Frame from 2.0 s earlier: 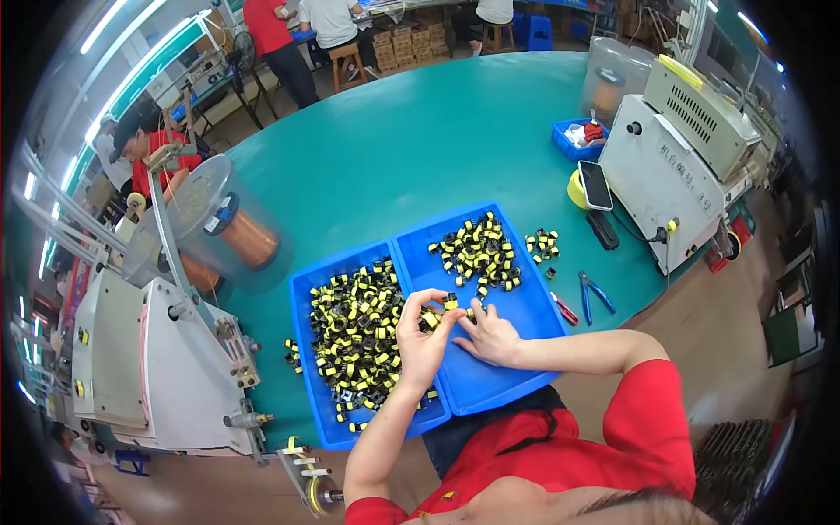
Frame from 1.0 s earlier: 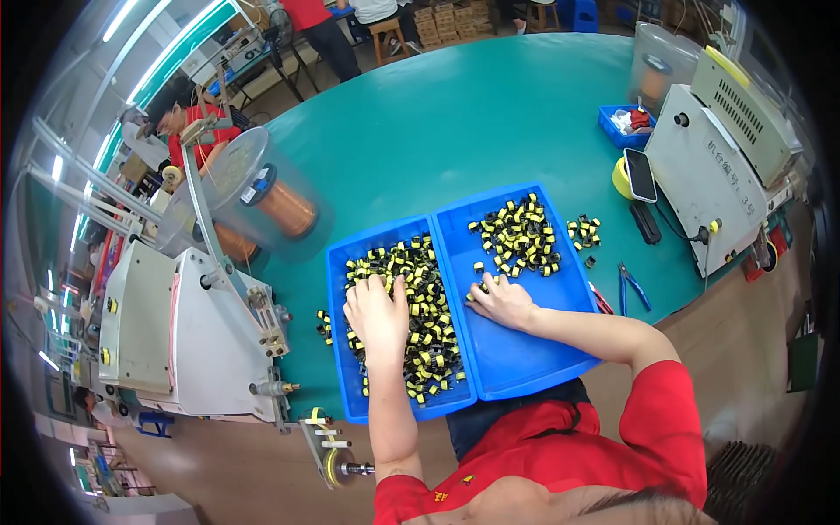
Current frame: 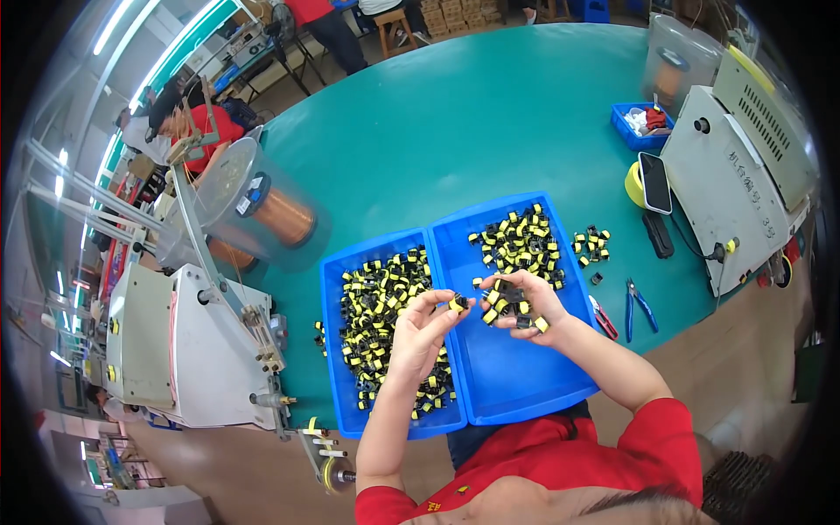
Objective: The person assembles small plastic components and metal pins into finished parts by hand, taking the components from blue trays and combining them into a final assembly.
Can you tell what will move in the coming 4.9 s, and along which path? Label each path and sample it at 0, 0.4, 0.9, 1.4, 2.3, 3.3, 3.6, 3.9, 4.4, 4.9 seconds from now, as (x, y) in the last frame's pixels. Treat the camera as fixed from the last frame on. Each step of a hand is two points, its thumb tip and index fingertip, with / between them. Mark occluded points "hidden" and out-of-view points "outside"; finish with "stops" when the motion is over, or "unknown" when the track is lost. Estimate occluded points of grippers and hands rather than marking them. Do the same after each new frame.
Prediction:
yellow-taped black bobbin: (458, 303) (462, 311) (471, 312) (460, 318) (460, 322) hidden hidden hidden (463, 321) (459, 321)
left hand: (452, 311)/(450, 295) (451, 312)/(463, 294) (462, 312)/(475, 294) (478, 309)/(477, 294) (457, 296)/(472, 291) (469, 299)/(478, 294) (469, 299)/(478, 293) unknown
right hand: (507, 275)/(482, 285) (516, 265)/(492, 271) (518, 263)/(497, 268) (511, 271)/(487, 278) (515, 276)/(498, 290) (510, 275)/(486, 282) (509, 276)/(485, 283) (507, 275)/(483, 282) (508, 275)/(483, 285) (502, 287)/(489, 276)

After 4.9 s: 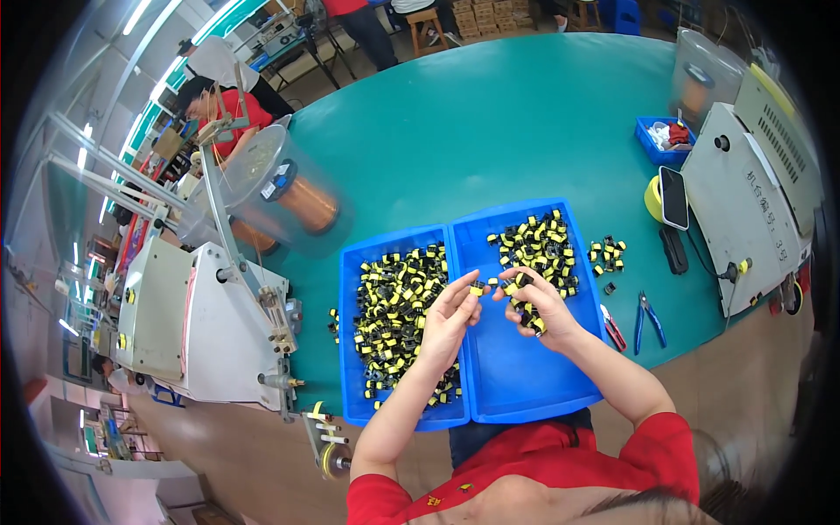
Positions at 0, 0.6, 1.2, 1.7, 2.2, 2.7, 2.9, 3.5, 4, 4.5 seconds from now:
handful of yellow-taped black bobbins: (525, 302) (515, 298) (515, 302) (512, 306) (523, 314) (523, 317) (522, 320) (518, 328) (527, 317) (524, 316)
yellow-taped black bobbin: (476, 290) (468, 296) (479, 296) (472, 310) (473, 292) hidden hidden hidden hidden hidden
left hand: (474, 295)/(475, 272) (455, 290)/(479, 288) (471, 297)/(479, 285) (464, 291)/(471, 290) (461, 292)/(474, 281) (406, 294)/(394, 286) (431, 291)/(415, 283) (488, 305)/(486, 289) (478, 301)/(478, 291) (482, 302)/(479, 292)
right hand: (517, 288)/(505, 277) (499, 305)/(495, 284) (498, 307)/(492, 285) (498, 309)/(485, 282) (515, 281)/(499, 283) (510, 287)/(499, 291) (506, 290)/(494, 292) (497, 303)/(484, 290) (516, 299)/(501, 296) (515, 298)/(498, 295)

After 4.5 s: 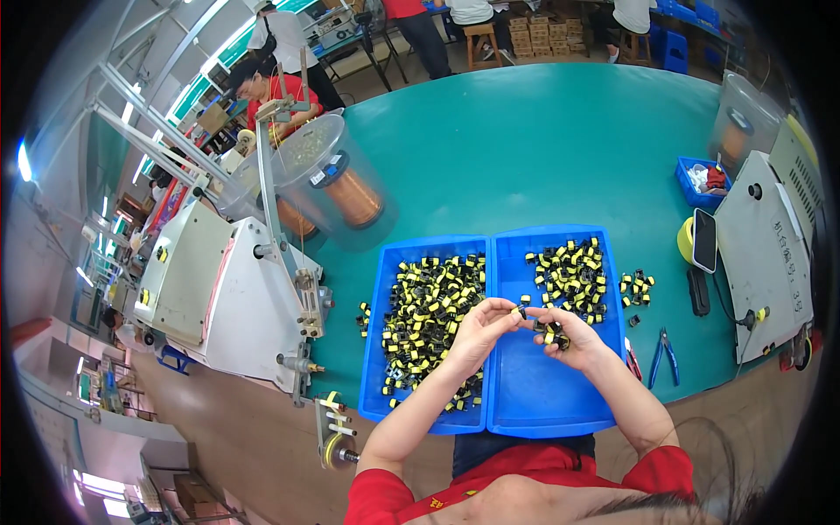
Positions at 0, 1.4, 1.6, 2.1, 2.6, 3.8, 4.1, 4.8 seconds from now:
handful of yellow-taped black bobbins: (551, 335) (547, 329) (551, 328) (546, 316) (544, 327) (559, 312) (559, 316) (553, 321)
yellow-taped black bobbin: (518, 314) (510, 305) (509, 303) (502, 314) (501, 328) (496, 326) stops
black bobbin with loose yellow tape: hidden hidden hidden (539, 310) (526, 319) (525, 317) (520, 310) (522, 309)
left hand: (515, 315)/(514, 305) (504, 308)/(509, 295) (501, 305)/(507, 292) (494, 307)/(508, 297) (528, 327)/(521, 305) (520, 320)/(520, 306) (510, 312)/(517, 299) (520, 320)/(519, 302)
right hand: (545, 316)/(529, 312) (544, 309)/(530, 304) (545, 305)/(529, 298) (535, 319)/(529, 298) (526, 332)/(527, 305) (543, 303)/(536, 303) (539, 309)/(537, 300) (534, 315)/(526, 312)

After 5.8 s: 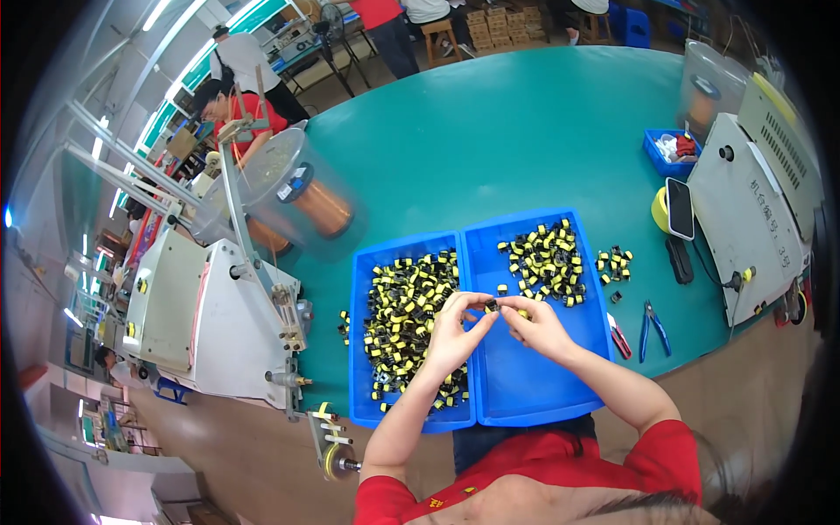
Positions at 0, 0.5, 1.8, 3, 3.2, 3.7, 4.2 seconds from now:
handful of yellow-taped black bobbins: (522, 315) (527, 314) (523, 322) (537, 306) (539, 301) (527, 304) (527, 308)
right hand: (504, 310)/(496, 306) (509, 312)/(508, 307) (508, 308)/(509, 318) (515, 308)/(535, 300) (508, 310)/(533, 298) (501, 316)/(527, 292) (509, 307)/(532, 289)

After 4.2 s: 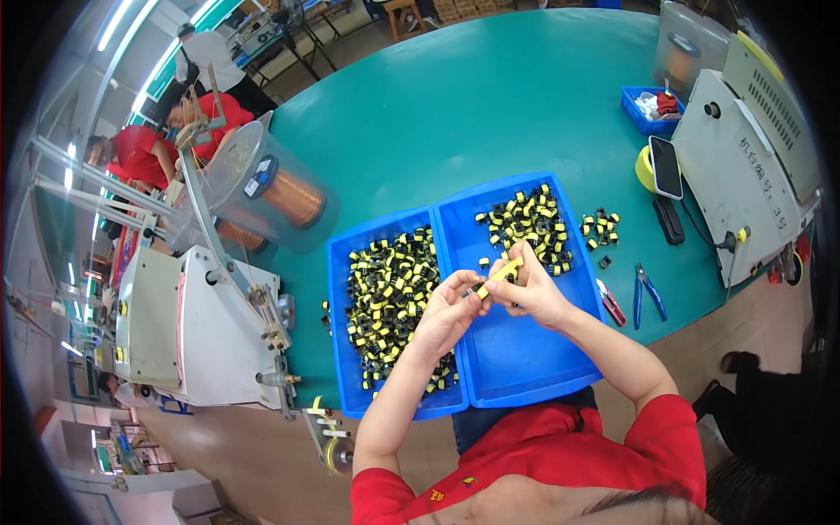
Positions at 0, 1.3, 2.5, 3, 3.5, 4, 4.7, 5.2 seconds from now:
right hand: (491, 283)/(514, 261) (491, 286)/(508, 278) (492, 282)/(497, 284) (490, 278)/(494, 282) (489, 285)/(494, 288) (491, 283)/(495, 287) (494, 273)/(498, 274) (490, 272)/(498, 278)

